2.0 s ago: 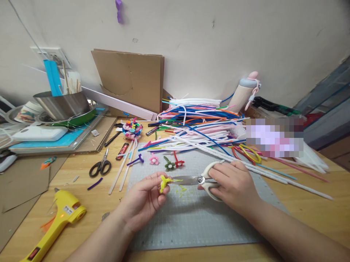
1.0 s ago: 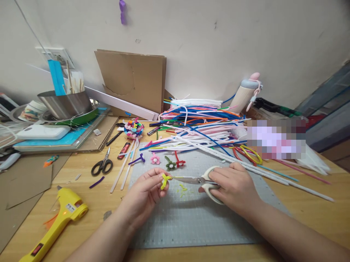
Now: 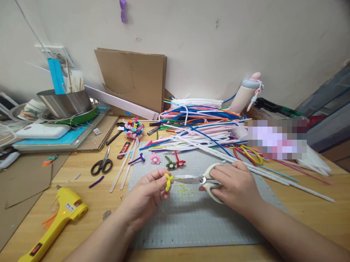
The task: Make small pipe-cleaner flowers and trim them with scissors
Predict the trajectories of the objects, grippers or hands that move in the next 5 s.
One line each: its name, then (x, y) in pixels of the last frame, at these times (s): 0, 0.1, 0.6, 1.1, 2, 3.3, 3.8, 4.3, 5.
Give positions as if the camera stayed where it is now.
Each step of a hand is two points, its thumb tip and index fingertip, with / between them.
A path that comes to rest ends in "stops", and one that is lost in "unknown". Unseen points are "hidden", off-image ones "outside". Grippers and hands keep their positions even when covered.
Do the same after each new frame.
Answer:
yellow pipe-cleaner flower: (168, 181) (169, 181) (168, 182) (168, 181) (163, 177) stops
left hand: (170, 178)/(171, 175) (171, 179)/(171, 175) (170, 179)/(171, 176) (169, 178)/(169, 174) (164, 178)/(167, 171) (163, 174)/(167, 167) stops

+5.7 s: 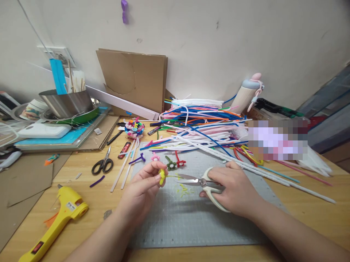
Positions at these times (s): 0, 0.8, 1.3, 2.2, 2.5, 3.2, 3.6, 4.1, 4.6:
left hand: (162, 176)/(164, 167) (160, 182)/(164, 172) (159, 181)/(163, 171) (160, 170)/(159, 165) (161, 171)/(159, 167) (161, 175)/(161, 172) (160, 174)/(159, 172) (161, 176)/(159, 174) (163, 180)/(162, 177)
right hand: (205, 188)/(213, 187) (204, 189)/(214, 189) (202, 191)/(215, 190) (206, 181)/(212, 179) (204, 181)/(213, 179) (202, 187)/(211, 185) stops

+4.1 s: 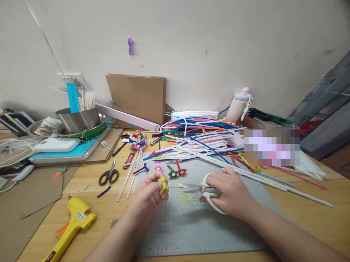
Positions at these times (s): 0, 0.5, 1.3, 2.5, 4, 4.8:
left hand: (165, 182)/(163, 181) (167, 185)/(166, 183) (166, 188)/(167, 186) (164, 187)/(163, 184) (166, 191)/(166, 187) (166, 192)/(167, 190)
right hand: (202, 196)/(212, 192) (203, 195)/(211, 192) (202, 196)/(211, 193) (201, 200)/(214, 199) (203, 197)/(211, 195) (203, 201)/(212, 198)

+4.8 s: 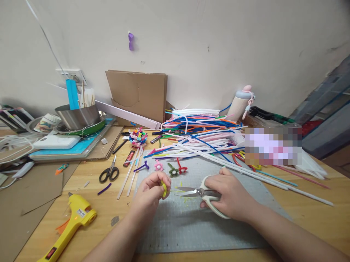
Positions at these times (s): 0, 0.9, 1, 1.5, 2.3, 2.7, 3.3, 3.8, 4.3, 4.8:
white-handled scissors: (201, 192) (215, 182) (216, 187) (213, 191) (209, 181) (201, 182) (204, 186) (215, 184) (206, 183) (206, 180)
yellow pipe-cleaner flower: (164, 190) (172, 199) (169, 204) (162, 208) stops
purple pipe-cleaner flower: (145, 165) (145, 165) (145, 165) (145, 165) (166, 171) (170, 175) stops
left hand: (167, 190)/(168, 188) (170, 204)/(180, 204) (166, 207)/(176, 210) (167, 195)/(167, 193) (170, 167)/(167, 164) (172, 175)/(170, 174) (167, 187)/(185, 181) (169, 186)/(181, 188) (171, 174)/(174, 169) (170, 177)/(169, 172)
right hand: (204, 199)/(213, 196) (217, 194)/(220, 183) (220, 200)/(223, 190) (217, 203)/(222, 196) (207, 191)/(217, 188) (196, 189)/(209, 190) (208, 194)/(214, 188) (219, 194)/(226, 188) (204, 191)/(215, 191) (204, 188)/(213, 188)

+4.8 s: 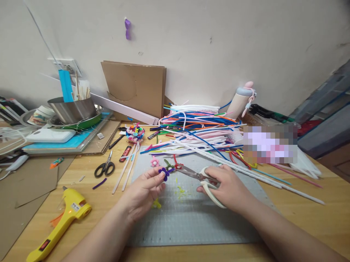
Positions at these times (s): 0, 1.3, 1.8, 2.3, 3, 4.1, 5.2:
white-handled scissors: (201, 178) (199, 181) (200, 184) (199, 185) (199, 186) (199, 185) (203, 178)
right hand: (199, 185)/(208, 185) (201, 187)/(209, 185) (200, 191)/(214, 192) (201, 192)/(212, 192) (201, 193)/(210, 192) (200, 191)/(213, 192) (203, 187)/(214, 184)

